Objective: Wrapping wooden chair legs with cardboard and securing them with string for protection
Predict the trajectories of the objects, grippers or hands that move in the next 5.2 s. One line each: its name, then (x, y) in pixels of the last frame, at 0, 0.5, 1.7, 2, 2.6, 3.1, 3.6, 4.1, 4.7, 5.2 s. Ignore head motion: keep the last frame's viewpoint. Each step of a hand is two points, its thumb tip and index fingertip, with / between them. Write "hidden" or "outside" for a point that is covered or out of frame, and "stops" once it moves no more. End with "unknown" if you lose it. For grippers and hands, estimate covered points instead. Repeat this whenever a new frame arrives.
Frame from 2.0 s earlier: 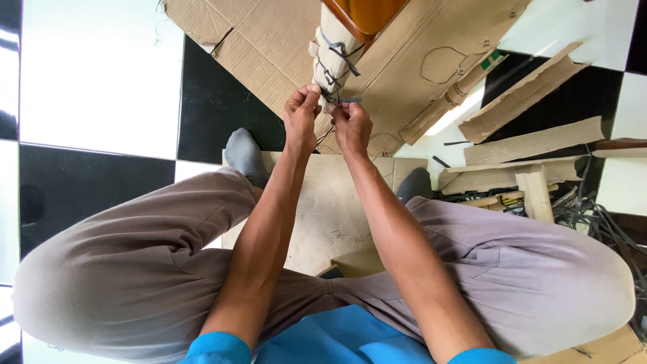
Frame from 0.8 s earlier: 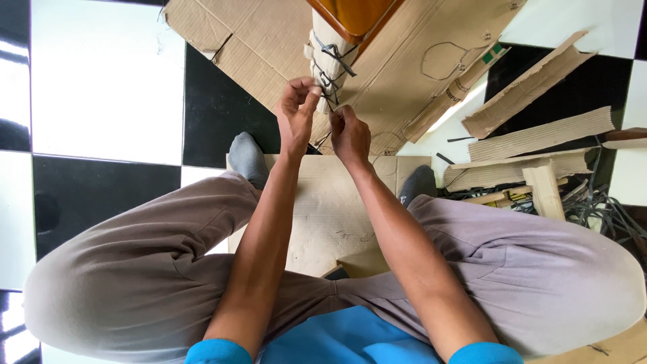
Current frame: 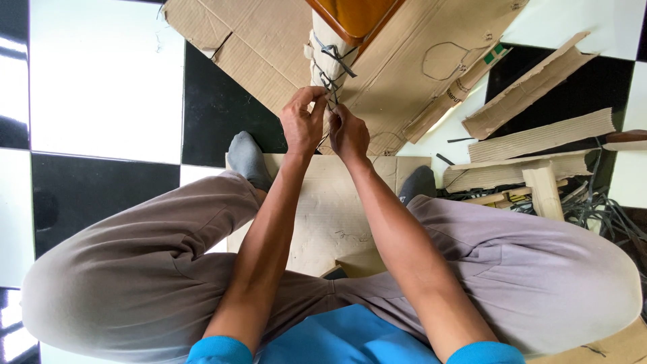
long black string: hidden hidden (445, 160) (441, 163) (418, 147) (414, 148) (372, 128) (356, 136) (355, 116) (357, 75)
left hand: (326, 94)/(326, 93) (325, 101)/(327, 95) (366, 168)/(369, 163) (369, 169)/(371, 166) (390, 159)/(390, 154) (405, 141)/(404, 144) (348, 114)/(348, 120) (357, 132)/(353, 129) (311, 104)/(314, 110) (305, 74)/(311, 73)
right hand: (329, 114)/(333, 118) (332, 132)/(336, 135) (416, 160)/(414, 159) (450, 179)/(445, 179) (444, 144)/(440, 136) (432, 125)/(430, 112) (399, 134)/(394, 140) (358, 136)/(360, 125) (397, 120)/(394, 125) (362, 78)/(360, 78)

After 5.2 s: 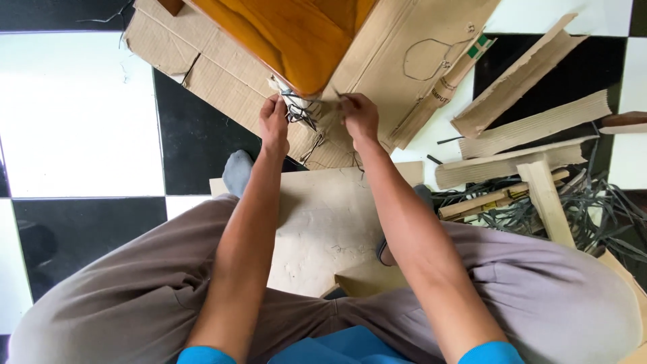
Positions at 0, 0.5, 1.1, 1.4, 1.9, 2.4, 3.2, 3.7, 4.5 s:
long black string: (336, 94) (317, 118) (315, 128) (312, 138) (310, 145) (313, 148) (308, 140) (311, 143) (309, 136)
left hand: (281, 98)/(287, 96) (280, 99)/(287, 96) (288, 133)/(285, 134) (303, 137)/(299, 137) (312, 146)/(311, 147) (317, 150)/(314, 148) (305, 149)/(305, 147) (309, 156)/(309, 150) (294, 130)/(310, 133)
right hand: (340, 97)/(339, 97) (325, 109)/(319, 107) (322, 128)/(322, 125) (318, 149)/(318, 145) (313, 163)/(311, 161) (321, 156)/(320, 150) (310, 143)/(308, 136) (317, 150)/(307, 143) (314, 140)/(316, 136)

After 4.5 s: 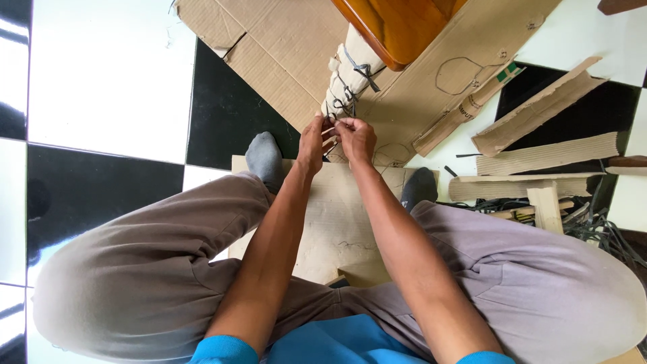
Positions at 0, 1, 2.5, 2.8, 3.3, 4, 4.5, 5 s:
left hand: (319, 112)/(332, 118) (321, 119)/(319, 118) (334, 137)/(333, 135) (335, 140)/(336, 134) (332, 133)/(332, 132) (332, 119)/(332, 121) (335, 120)/(333, 122) (334, 126)/(331, 119)
right hand: (336, 125)/(337, 122) (351, 123)/(352, 123) (341, 131)/(339, 126) (334, 126)/(337, 123) (340, 131)/(336, 128) (337, 126)/(339, 127) (340, 125)/(340, 123) (339, 128)/(338, 128)

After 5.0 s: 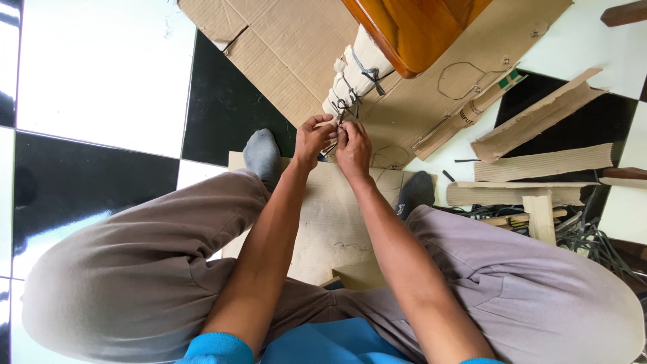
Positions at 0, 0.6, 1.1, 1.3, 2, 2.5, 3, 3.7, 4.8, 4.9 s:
varnished wooden chair: (412, 28) (412, 28) (412, 28) (412, 28) (412, 28) (412, 28) (412, 28) (412, 28) (412, 28) outside
long black string: (339, 120) (338, 118) (336, 119) (336, 119) (340, 119) (339, 119) (342, 110) (334, 106) stops
left hand: (335, 126)/(332, 119) (327, 122)/(327, 119) (327, 120)/(327, 119) (328, 121)/(328, 120) (338, 118)/(341, 117) (335, 113)/(336, 114) (354, 139)/(353, 133) (422, 130)/(424, 125) outside outside
right hand: (340, 129)/(339, 129) (339, 127)/(343, 123) (340, 123)/(349, 120) (339, 125)/(349, 121) (340, 129)/(351, 122) (340, 132)/(348, 129) (351, 157)/(359, 155) (353, 150)/(351, 153) (453, 59)/outside (426, 60)/outside

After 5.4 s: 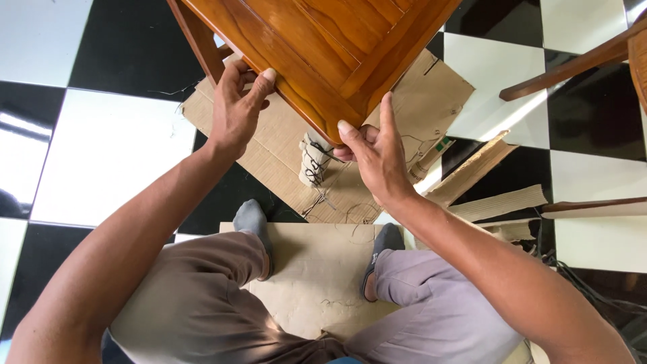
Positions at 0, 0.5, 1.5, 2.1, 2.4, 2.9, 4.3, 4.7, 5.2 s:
varnished wooden chair: (318, 49) (317, 37) (333, 36) (278, 42) (275, 55) (259, 69) stops
cardboard strip with green print: (429, 160) (429, 160) (429, 160) (429, 160) (429, 160) (429, 160) (447, 132) (468, 157) (450, 199)
large flat cardboard sheet: (291, 136) (293, 121) (316, 107) (320, 130) (323, 150) (322, 158) stops
left hand: (271, 76)/(262, 68) (273, 54)/(264, 51) outside/(244, 16) (257, 46)/(270, 67) (270, 85)/(284, 107) (377, 205)/(374, 206) (354, 239)/(346, 215) (357, 239)/(350, 213) (367, 236)/(360, 210)
right hand: (347, 128)/(387, 98) (353, 97)/(387, 68) (398, 61)/(421, 34) (448, 66)/(448, 58) (465, 72)/(456, 82) (474, 144)/(456, 151) (407, 168)/(405, 167) (435, 194)/(439, 192) (418, 245)/(429, 249)

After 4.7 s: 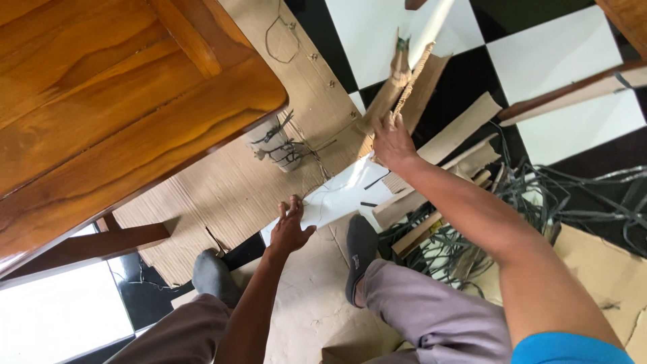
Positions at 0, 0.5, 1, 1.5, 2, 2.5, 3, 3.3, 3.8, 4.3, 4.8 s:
varnished wooden chair: (111, 101) (111, 101) (111, 101) (111, 101) (111, 101) (111, 101) (111, 101) (167, 68) (203, 50) (213, 65) (237, 70)
long black string: (295, 158) (295, 158) (295, 158) (295, 158) (295, 158) (295, 158) (295, 158) (295, 158) (316, 116) (340, 84) (349, 71)
cardboard strip with green print: (389, 91) (384, 153) (367, 160) stops
folded plain cardboard strip: (414, 103) (414, 103) (415, 97) (390, 107) (346, 134) (290, 173) (119, 220) (113, 225) (160, 222) (196, 223) (227, 210)
large flat cardboard sheet: (238, 167) (238, 167) (238, 167) (238, 167) (238, 167) (238, 167) (238, 167) (238, 167) (243, 141) (278, 134) (298, 133)
left hand: (315, 227)/(300, 202) (322, 221)/(307, 194) (322, 219)/(306, 193) (322, 219)/(306, 193) (264, 205)/(264, 208) (256, 231)/(238, 191) (57, 260)/(46, 256) outside (84, 226)/(65, 211) (169, 224)/(156, 210) (194, 218)/(198, 214)
right hand: (378, 142)/(382, 136) (381, 202)/(393, 203) (400, 153)/(398, 138) (401, 156)/(403, 162) (342, 183)/(340, 168) (273, 193)/(255, 190) (266, 122)/(247, 101) (266, 109)/(247, 65) (311, 23)/outside (343, 0)/outside outside

